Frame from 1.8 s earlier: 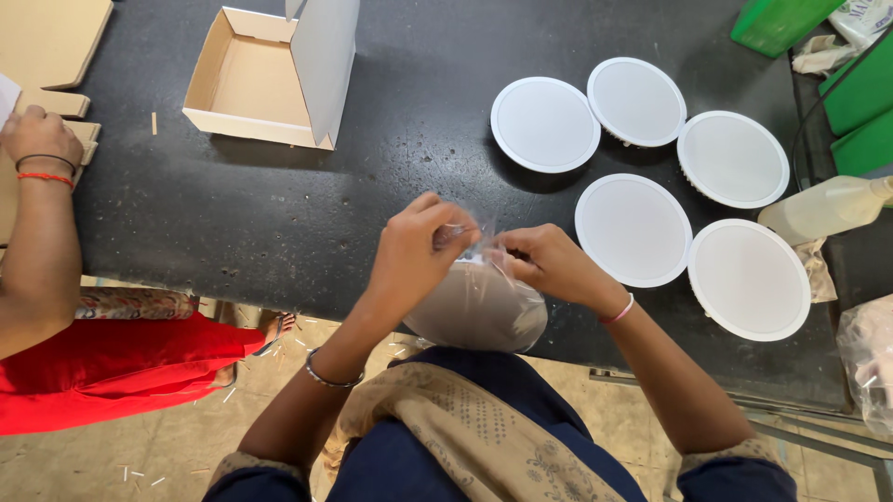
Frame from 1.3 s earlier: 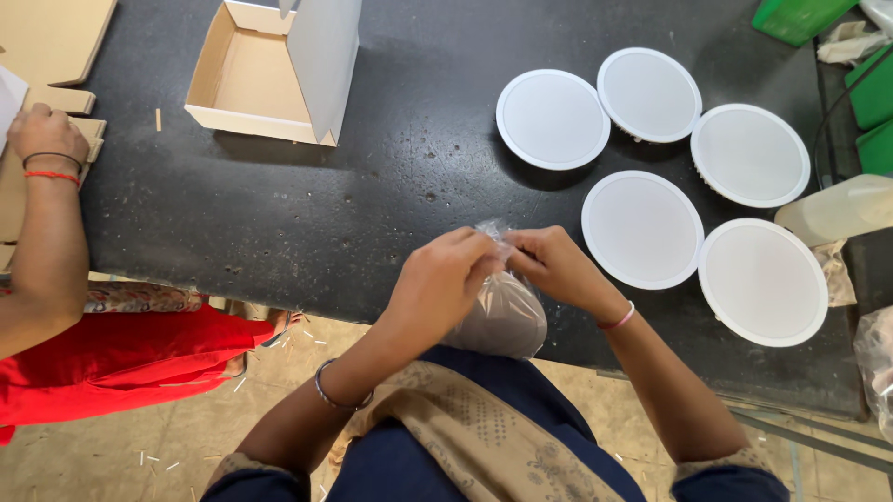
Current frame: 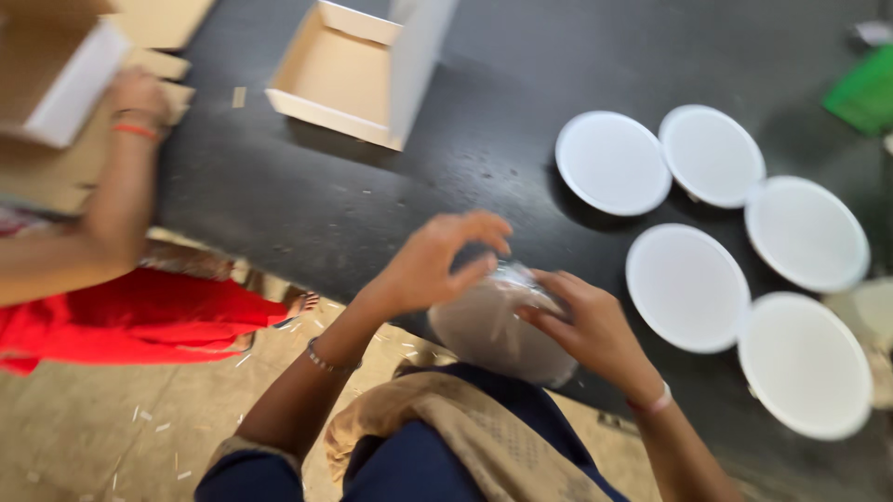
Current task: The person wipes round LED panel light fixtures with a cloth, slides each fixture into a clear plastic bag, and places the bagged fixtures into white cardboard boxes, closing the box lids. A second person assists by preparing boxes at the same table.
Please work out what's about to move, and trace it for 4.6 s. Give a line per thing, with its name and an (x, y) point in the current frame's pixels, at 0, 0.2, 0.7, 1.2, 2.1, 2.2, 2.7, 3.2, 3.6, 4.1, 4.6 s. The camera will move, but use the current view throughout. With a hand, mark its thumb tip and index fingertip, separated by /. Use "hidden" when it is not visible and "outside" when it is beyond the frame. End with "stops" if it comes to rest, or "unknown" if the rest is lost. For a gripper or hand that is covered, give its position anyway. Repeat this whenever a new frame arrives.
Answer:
round white LED light in clear bag: (502, 325) (520, 315) (492, 258) (371, 194) (374, 210) (374, 210) hidden hidden hidden hidden hidden
white cardboard box: (349, 77) (349, 77) (352, 137) (369, 190) (372, 182) (370, 186) (370, 221) (363, 210) (349, 129) (356, 119) (358, 117)
left hand: (470, 249)/(479, 224) (336, 148)/(343, 92) (392, 208)/(405, 186) (440, 297)/(460, 270) (269, 82)/(240, 68) (284, 103)/(248, 88) (308, 270)/(308, 241) (328, 293)/(305, 234) (268, 104)/(220, 69) (239, 22)/(241, 32) (255, 35)/(256, 42)
right hand: (524, 315)/(530, 274) (548, 294)/(554, 260) (556, 241)/(550, 219) (433, 218)/(402, 179) (431, 74)/(436, 45) (425, 96)/(430, 70) (460, 241)/(447, 210) (449, 270)/(436, 209) (441, 82)/(456, 55) (452, 43)/(454, 25) (450, 61)/(448, 35)

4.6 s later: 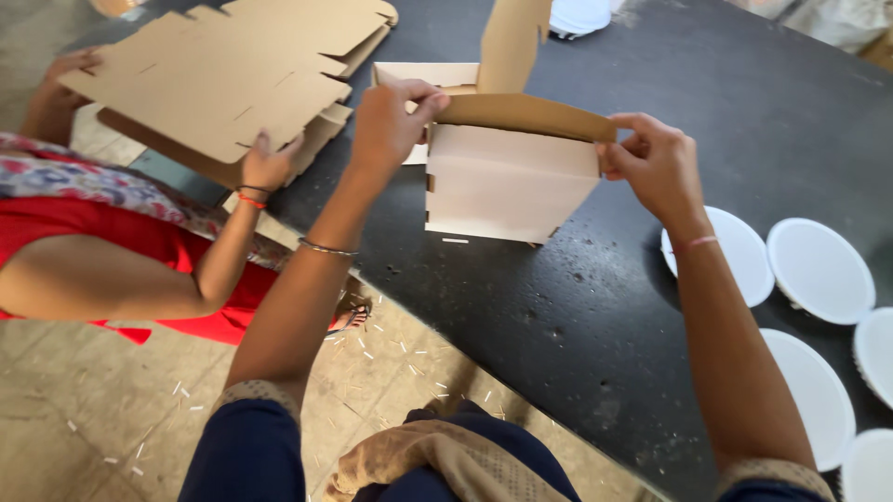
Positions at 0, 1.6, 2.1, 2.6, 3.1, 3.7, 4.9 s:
white cardboard box: (505, 174) (485, 247) (466, 251) stops
clear plastic bag: hidden hidden outside outside (707, 434) (667, 401) (615, 294)
left hand: (446, 95)/(441, 99) (480, 333)/(486, 269) outside/(826, 476) (776, 444)/(785, 438) (695, 355)/(684, 361) (669, 300)/(655, 329) (637, 421)/(646, 361)
right hand: (603, 144)/(606, 122) outside outside outside/(835, 489) (774, 418)/(756, 417) (803, 392)/(764, 410) (624, 292)/(655, 262)

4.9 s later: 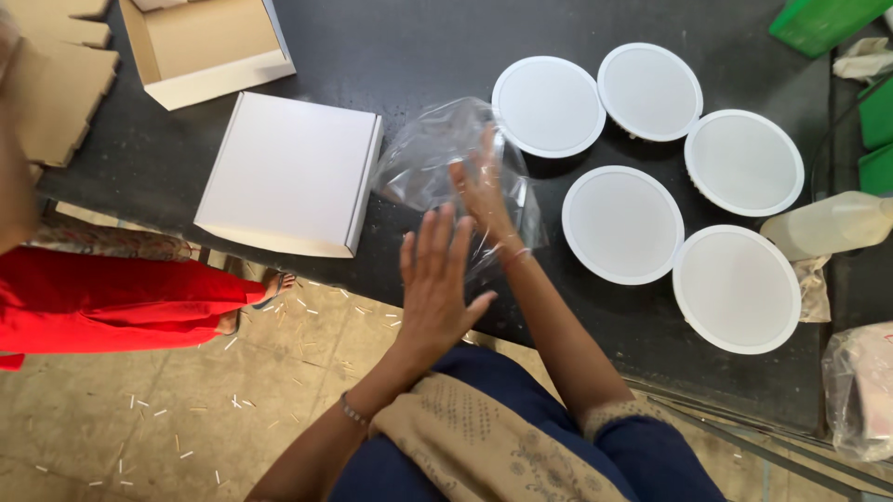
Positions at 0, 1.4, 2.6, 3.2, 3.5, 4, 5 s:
clear plastic bag: (453, 174) (473, 189) (484, 237) (482, 250) (490, 237) (517, 278) (519, 281)
round white LED panel light: (622, 224) (599, 295) (502, 246) (487, 234) (494, 226) (515, 295) (515, 291)
left hand: (476, 288)/(457, 228) (540, 217)/(529, 190) (544, 316)/(557, 282) (432, 288)/(468, 248) (490, 261)/(514, 232) (507, 256)/(513, 244) (576, 343)/(548, 276)
right hand: (454, 168)/(488, 129) (681, 289)/(664, 280) (558, 270)/(545, 253) (544, 261)/(540, 257) (555, 275)/(544, 258) (565, 262)/(549, 246) (532, 265)/(524, 256)

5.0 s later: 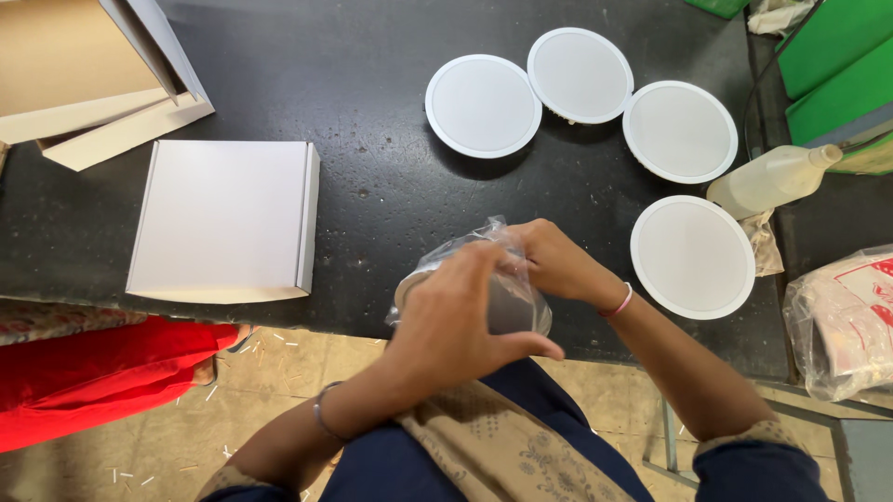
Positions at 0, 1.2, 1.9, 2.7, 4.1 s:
clear plastic bag: (481, 279) (510, 301) (481, 293) (473, 192) (363, 243)
round white LED panel light: (474, 290) (509, 305) (480, 297) (473, 192) (365, 242)
white cardboard box: (77, 63) (77, 63) (46, 54) (270, 144) (352, 226)
left hand: (542, 330)/(505, 270) (491, 284)/(495, 267) (148, 64)/(131, 55) (284, 254)/(289, 185) (337, 321)/(336, 304)
right hand: (493, 260)/(485, 252) (511, 276)/(492, 237) (499, 265)/(494, 237) (523, 154)/(521, 134) (416, 272)/(370, 266)

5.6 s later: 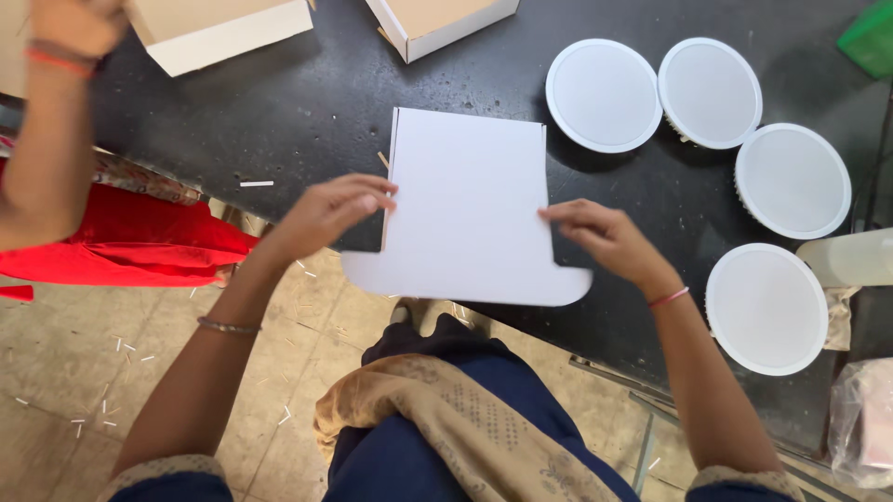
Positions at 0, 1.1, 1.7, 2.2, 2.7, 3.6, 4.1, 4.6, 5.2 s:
white cardboard box: (466, 205) (488, 78) (488, 70) (493, 72) (489, 85) (484, 160) (354, 142) (355, 109) hidden
left hand: (381, 217)/(394, 203) (409, 27)/(384, 7) outside outside (389, 42)/outside (400, 188)/(401, 126) (350, 269)/(344, 201) (394, 208)/(401, 158) (741, 444)/(775, 430)
right hand: (560, 229)/(546, 210) (608, 53)/(624, 22) (618, 19)/outside (614, 34)/(620, 5) (595, 94)/(621, 36) (618, 149)/(578, 151) (415, 189)/(434, 161) (669, 327)/(679, 317) (864, 424)/(866, 412)

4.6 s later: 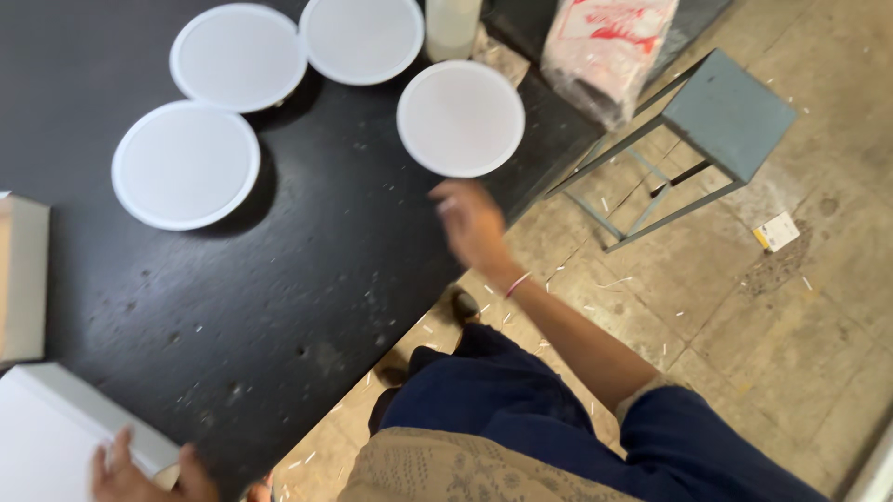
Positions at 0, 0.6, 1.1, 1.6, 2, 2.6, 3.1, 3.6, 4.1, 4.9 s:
white cardboard box: (70, 435) hidden hidden hidden hidden hidden (64, 479) stops
clear plastic bag: hidden hidden hidden hidden (624, 87) (692, 162) (444, 204) (367, 313) (363, 346) (357, 406)
left hand: (215, 424)/(154, 404) (556, 211)/(556, 178) (596, 118)/(609, 82) (596, 104)/(601, 77) (585, 129)/(580, 98) (589, 77)/(595, 72) (385, 156)/(388, 164) (321, 252)/(271, 237) (219, 323)/(244, 332) (186, 362)/(238, 347)
right hand: (448, 207)/(442, 194) (606, 70)/(598, 62) (613, 44)/(611, 39) (617, 57)/(616, 45) (616, 123)/(617, 128) (740, 16)/(732, 32) (488, 131)/(483, 120) (333, 234)/(327, 227) (304, 249)/(323, 250) (321, 298)/(313, 307)

